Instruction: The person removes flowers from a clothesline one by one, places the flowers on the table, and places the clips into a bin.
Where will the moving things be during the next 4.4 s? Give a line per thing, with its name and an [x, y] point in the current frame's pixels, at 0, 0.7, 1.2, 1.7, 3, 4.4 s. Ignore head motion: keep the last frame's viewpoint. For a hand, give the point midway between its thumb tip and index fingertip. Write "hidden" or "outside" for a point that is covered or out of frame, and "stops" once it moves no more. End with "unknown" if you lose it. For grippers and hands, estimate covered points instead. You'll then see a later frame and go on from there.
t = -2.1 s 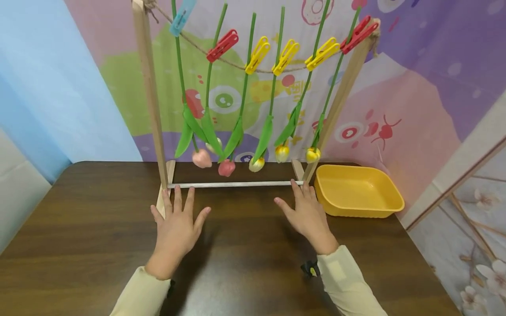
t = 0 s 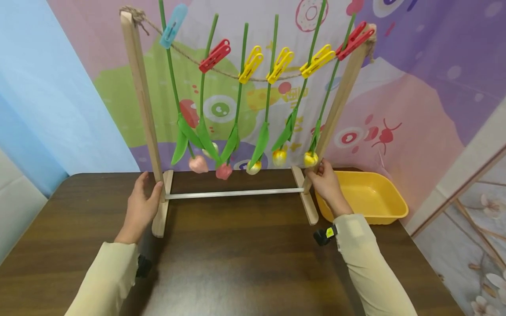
left hand: [155, 175] [166, 175] [167, 176] [168, 179] [168, 180] [173, 147]
right hand: [308, 162] [308, 162] [310, 159] [311, 162] [312, 163] [275, 162]

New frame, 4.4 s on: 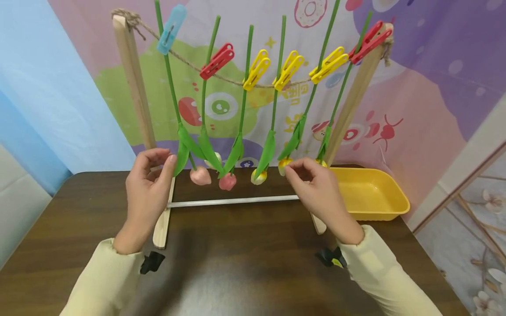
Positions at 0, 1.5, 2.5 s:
left hand: [173, 154] [183, 90] unknown

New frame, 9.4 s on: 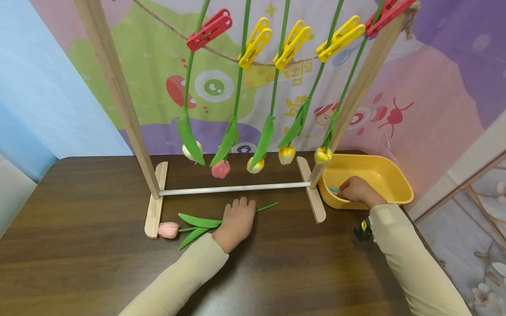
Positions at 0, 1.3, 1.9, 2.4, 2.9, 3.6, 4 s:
left hand: [247, 209] [222, 208] [204, 199] [191, 182] [175, 151] [173, 110] unknown
right hand: [332, 191] [306, 186] [283, 188] [273, 171] [263, 142] [244, 95] unknown

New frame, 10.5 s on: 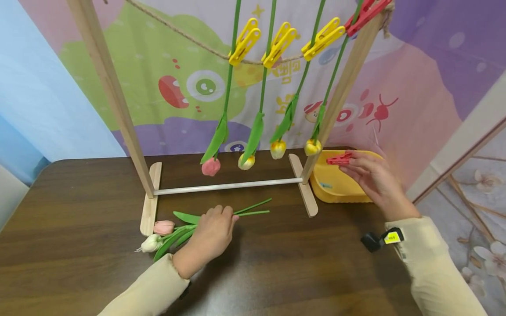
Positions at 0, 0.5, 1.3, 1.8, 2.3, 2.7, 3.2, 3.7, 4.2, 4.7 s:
red clothespin: [340, 160] [341, 170] [331, 175] [328, 178] [326, 180] [326, 180] [325, 180] [322, 180] hidden hidden
white tulip: [201, 226] [203, 225] [206, 227] [206, 228] [206, 234] [206, 238] stops
left hand: [232, 217] [233, 217] [232, 223] [235, 222] [235, 225] [237, 228] [236, 228] [231, 224] [222, 217] [215, 210]
right hand: [342, 156] [342, 167] [325, 173] [324, 177] [324, 182] [323, 183] [324, 181] [318, 175] [310, 180] [295, 184]

